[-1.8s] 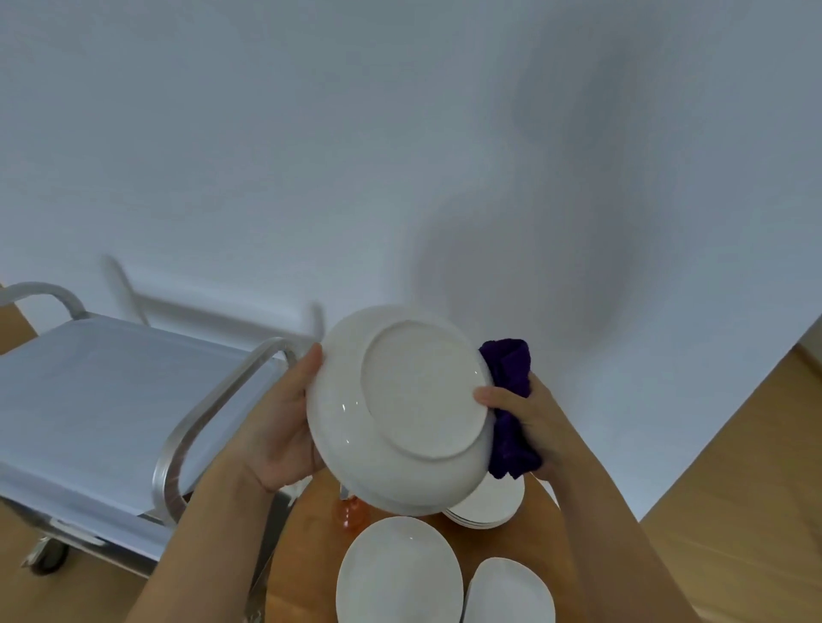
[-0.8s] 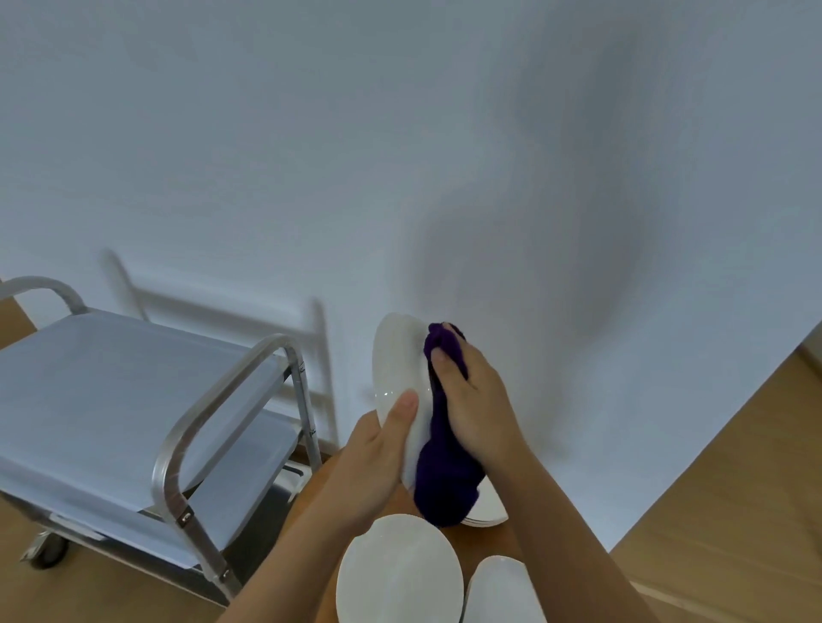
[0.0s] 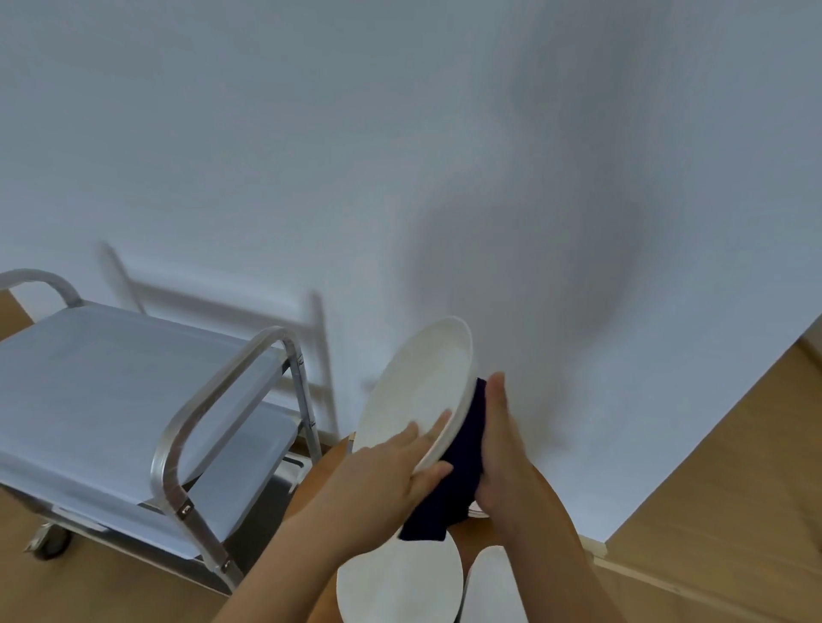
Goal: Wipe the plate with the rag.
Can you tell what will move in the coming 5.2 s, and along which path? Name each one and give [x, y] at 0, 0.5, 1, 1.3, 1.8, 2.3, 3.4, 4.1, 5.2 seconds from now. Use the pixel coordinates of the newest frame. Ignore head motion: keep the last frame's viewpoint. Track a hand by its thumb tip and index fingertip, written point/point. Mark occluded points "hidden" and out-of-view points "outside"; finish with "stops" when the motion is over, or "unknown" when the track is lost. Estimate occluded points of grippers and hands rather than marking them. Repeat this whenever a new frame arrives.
purple rag: [453, 470] [466, 529] [491, 606] [489, 574] [493, 592] [500, 576] [527, 526] [531, 480] [357, 363]
round white plate: [414, 398] [422, 431] [412, 525] [395, 564] [401, 577] stops
round white plate: [474, 454] [474, 454] [474, 454] [474, 454] [474, 454] [474, 454] [478, 454] [478, 442] [420, 382]
left hand: [448, 461]/[458, 426] [370, 403]/[329, 381] [336, 523]/[338, 541] [332, 575]/[336, 589] [347, 596]/[353, 608] [347, 573]/[349, 595] [438, 488]/[436, 491] [429, 441]/[431, 445] [335, 360]/[363, 352]
right hand: [477, 372]/[438, 385] [480, 430]/[456, 430] [475, 487]/[472, 504] [489, 508]/[493, 505] [493, 532]/[502, 526] [500, 519]/[508, 516] [525, 482]/[530, 480] [536, 435]/[539, 435] [342, 384]/[340, 339]

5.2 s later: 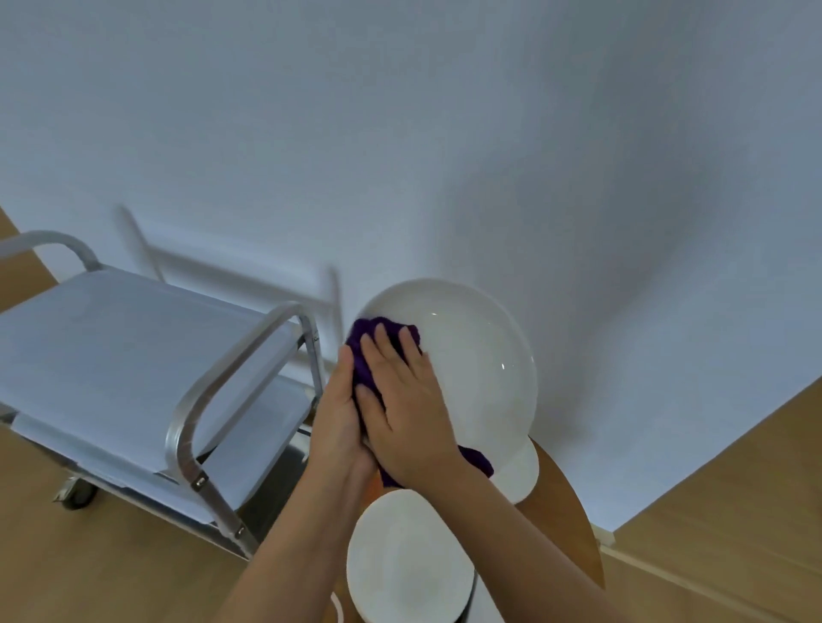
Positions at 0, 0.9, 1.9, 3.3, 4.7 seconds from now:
purple rag: [379, 353] [384, 351] [392, 440] [397, 344] [547, 385]
round white plate: [447, 379] [443, 384] [421, 370] [409, 409] [437, 413]
left hand: [355, 349]/[384, 341] [350, 344]/[377, 337] [332, 319]/[373, 329] [346, 337]/[378, 390] [363, 378]/[408, 351]
right hand: [362, 376]/[361, 326] [359, 380]/[365, 325] [380, 522]/[382, 416] [363, 372]/[389, 308] [524, 372]/[532, 330]

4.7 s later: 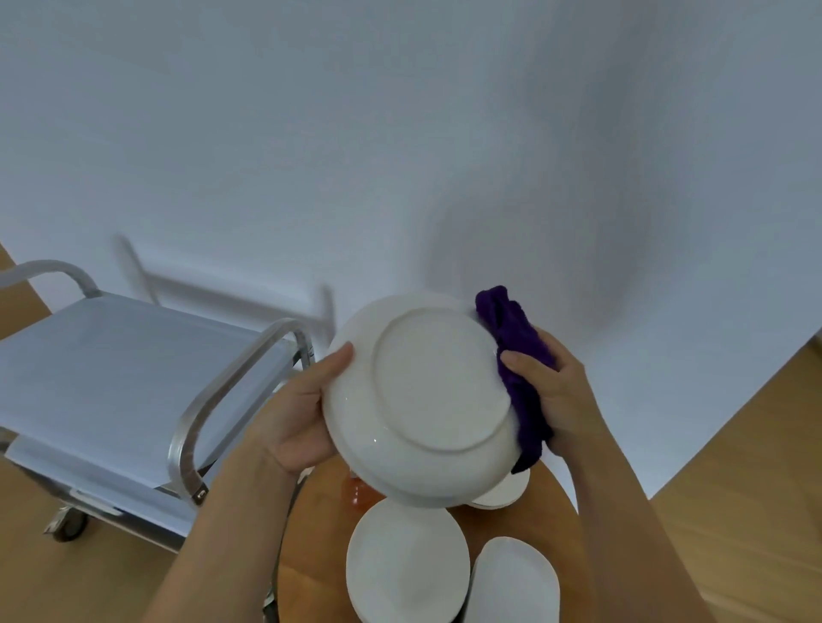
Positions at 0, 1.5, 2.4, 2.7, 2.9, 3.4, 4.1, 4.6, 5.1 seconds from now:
purple rag: [519, 370] [430, 458] [480, 526] [487, 409] [428, 407] [442, 467] [432, 593] [481, 551] [486, 528]
round white plate: [424, 399] [398, 368] [423, 432] [415, 451] [433, 449] [411, 470] [404, 552] [415, 558] [407, 574]
left hand: [358, 360]/[397, 346] [405, 384]/[411, 402] [350, 400]/[378, 406] [354, 392]/[389, 401] [378, 392]/[403, 393] [356, 412]/[378, 425] [347, 492]/[372, 511] [373, 514]/[393, 531] [347, 558]/[358, 572]
right hand: [498, 360]/[504, 323] [435, 404]/[413, 408] [484, 414]/[460, 431] [492, 385]/[482, 375] [425, 411]/[430, 369] [455, 518]/[449, 468] [441, 575]/[435, 572] [486, 534]/[478, 539] [487, 511]/[482, 514]

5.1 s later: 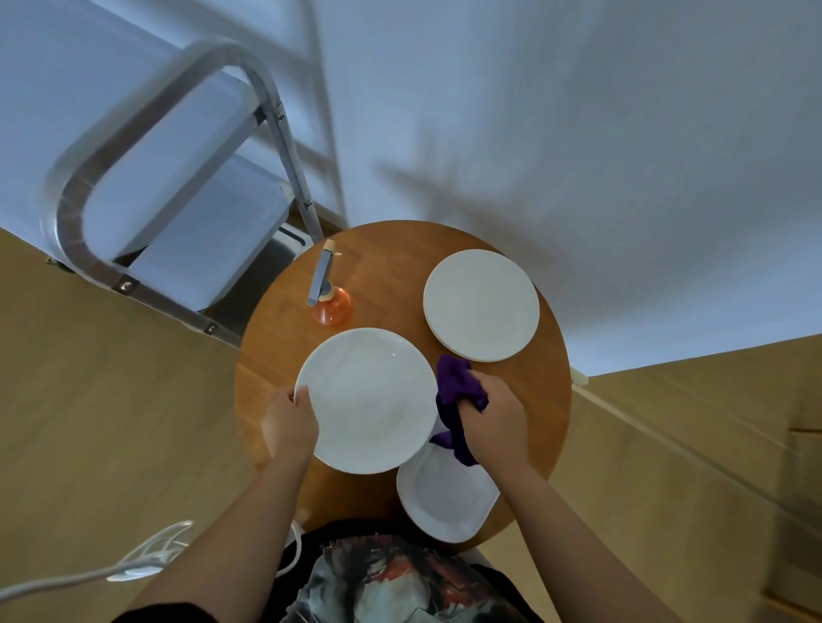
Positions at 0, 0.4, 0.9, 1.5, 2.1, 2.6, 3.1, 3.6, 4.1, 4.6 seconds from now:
purple rag: [456, 402] [458, 395] [497, 369] [511, 359] [503, 309] [405, 321] [164, 328] [401, 261] [236, 241] [315, 319]
round white plate: [480, 303] [480, 303] [480, 303] [486, 292] [435, 287] [331, 356] [137, 336] [148, 440] [188, 466] [40, 356]
left hand: [298, 384]/[308, 398] [325, 370]/[306, 351] [438, 321]/[424, 325] [438, 301]/[432, 298] [375, 274]/[386, 274] [264, 277]/[298, 277] [93, 222]/[179, 240] [109, 223]/[229, 234] [99, 216]/[224, 197] outside/[171, 144]
right hand: [462, 386]/[456, 386] [463, 376]/[461, 387] [502, 342]/[500, 353] [519, 329]/[518, 335] [528, 265]/[533, 257] [354, 298]/[442, 245] [125, 364]/[134, 238] [346, 310]/[395, 222] [155, 319]/[155, 185] [217, 375]/[309, 244]

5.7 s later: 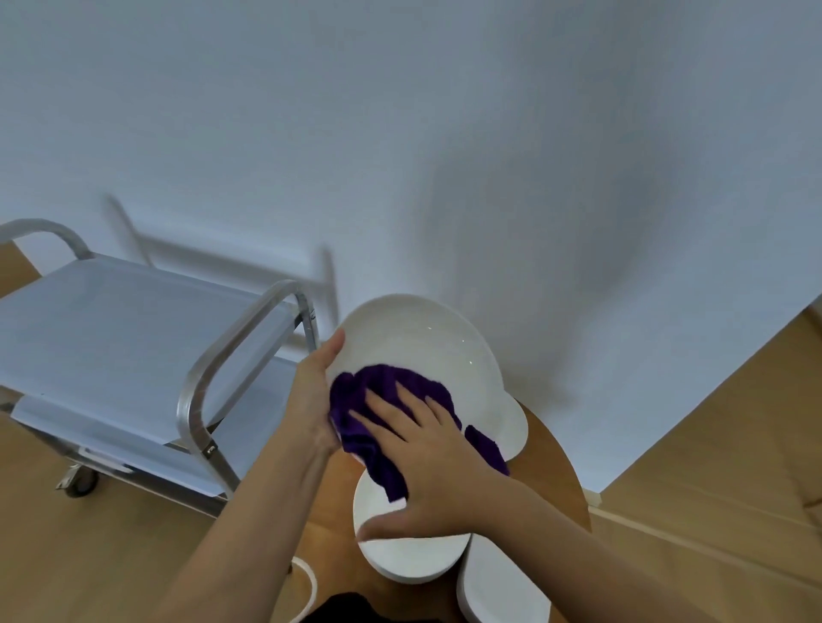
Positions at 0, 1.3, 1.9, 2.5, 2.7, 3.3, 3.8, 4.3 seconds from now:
purple rag: [389, 414] [421, 301] [474, 384] [504, 387] [543, 395] [472, 341] [456, 340] [476, 348]
round white plate: [416, 383] [410, 377] [424, 390] [450, 325] [451, 380] [438, 315] [430, 339] [430, 356]
left hand: [353, 330]/[392, 357] [348, 312]/[373, 360] [355, 314]/[365, 372] [340, 297]/[378, 315] [374, 279]/[414, 330] [393, 286]/[405, 303] [402, 319]/[418, 326] [374, 318]/[388, 329]
right hand: [356, 514]/[350, 402] [391, 319]/[386, 279] [472, 297]/[487, 274] [522, 326]/[530, 319] [512, 326]/[526, 305] [456, 358]/[450, 333] [437, 311]/[438, 281] [484, 374]/[476, 366]

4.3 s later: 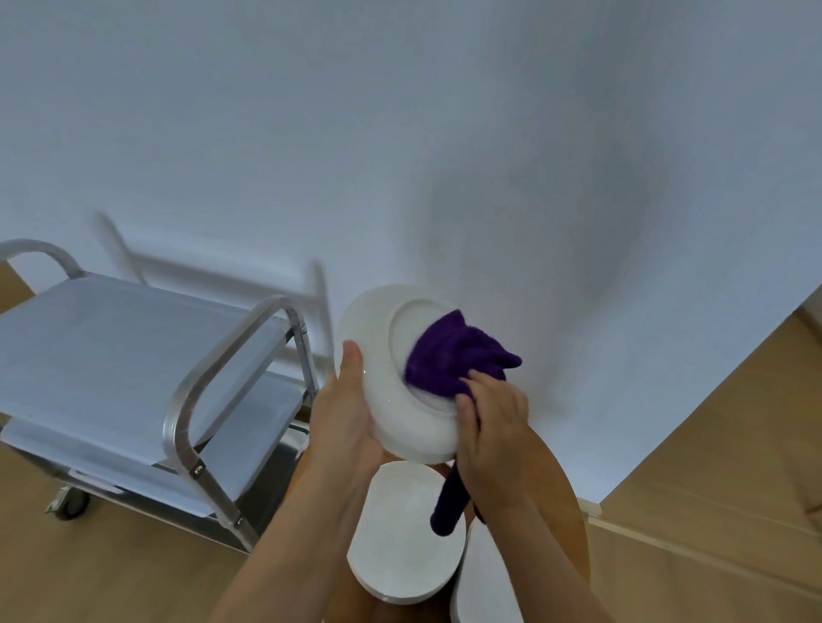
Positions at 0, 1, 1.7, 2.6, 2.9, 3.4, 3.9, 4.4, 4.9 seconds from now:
purple rag: [457, 364] [478, 537] [485, 493] [498, 462] [502, 449] [515, 452] [520, 409] [476, 456] [425, 446]
round white plate: [411, 372] [424, 462] [398, 521] [401, 560] stops
round white plate: [483, 461] [483, 461] [483, 461] [483, 461] [483, 461] [493, 365] [486, 339] [446, 376] [453, 420]
left hand: [353, 336]/[370, 345] [355, 442]/[357, 458] [361, 516]/[351, 524] [402, 461]/[394, 479] [441, 436]/[433, 442] [429, 444]/[422, 440] [441, 432]/[422, 418] [401, 423]/[400, 412] [373, 389]/[403, 396]
right hand: [465, 389]/[458, 381] [482, 430]/[483, 444] [490, 448]/[487, 455] [504, 430]/[502, 431] [506, 425]/[504, 426] [516, 431]/[516, 431] [521, 375]/[518, 375] [447, 425]/[470, 383] [383, 377]/[403, 339]

